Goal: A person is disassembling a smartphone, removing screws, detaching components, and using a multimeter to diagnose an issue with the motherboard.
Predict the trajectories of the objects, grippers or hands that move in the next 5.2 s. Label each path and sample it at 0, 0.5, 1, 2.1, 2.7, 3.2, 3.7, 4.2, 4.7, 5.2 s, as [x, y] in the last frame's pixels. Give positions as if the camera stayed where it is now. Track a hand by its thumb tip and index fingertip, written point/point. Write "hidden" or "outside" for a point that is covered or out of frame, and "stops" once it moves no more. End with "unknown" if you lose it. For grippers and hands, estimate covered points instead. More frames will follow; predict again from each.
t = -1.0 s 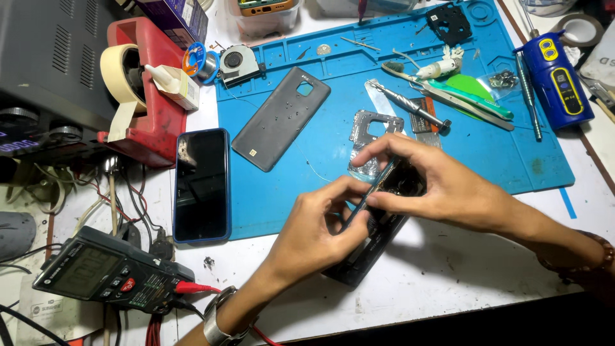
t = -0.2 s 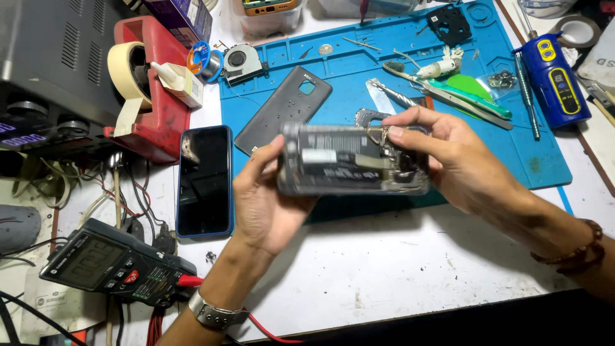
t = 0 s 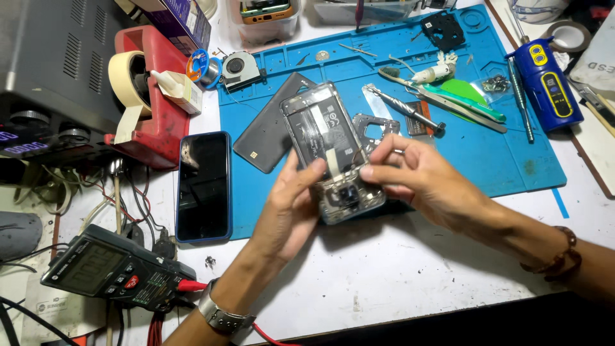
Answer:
opened smartphone with exposed battery: [332, 153] [315, 159] [310, 156] [303, 159] [297, 158] [298, 159] stops
slim metal precision knife: [520, 98] [520, 98] [517, 96] [495, 52] [416, 216] [401, 223] [401, 222] [399, 224] [399, 225] [410, 208]
left hand: [316, 163]/[326, 136] [330, 172]/[314, 132] [330, 174]/[308, 131] [333, 175]/[308, 138] [331, 173]/[303, 138] [330, 172]/[302, 138] [332, 173]/[305, 140] [332, 173]/[304, 140] [335, 175]/[310, 140] [334, 177]/[309, 142]
right hand: [365, 171]/[375, 163] [510, 36]/[512, 40] [516, 110]/[531, 95] [528, 19]/[507, 32] [388, 206]/[386, 199] [374, 213]/[374, 210] [372, 212]/[374, 208] [369, 210]/[373, 210] [370, 211]/[371, 209] [377, 204]/[384, 196]

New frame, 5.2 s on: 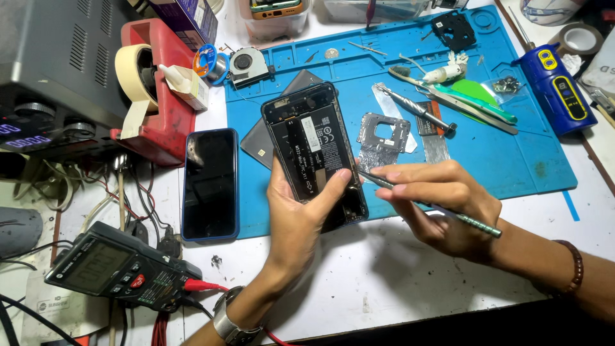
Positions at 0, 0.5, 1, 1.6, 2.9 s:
slim metal precision knife: [430, 204] [441, 133] [435, 131] [442, 136] [448, 173]
right hand: [391, 200]/[400, 191] [412, 148]/[426, 134] [408, 146]/[418, 135] [405, 153]/[422, 137] [402, 179]/[421, 171]

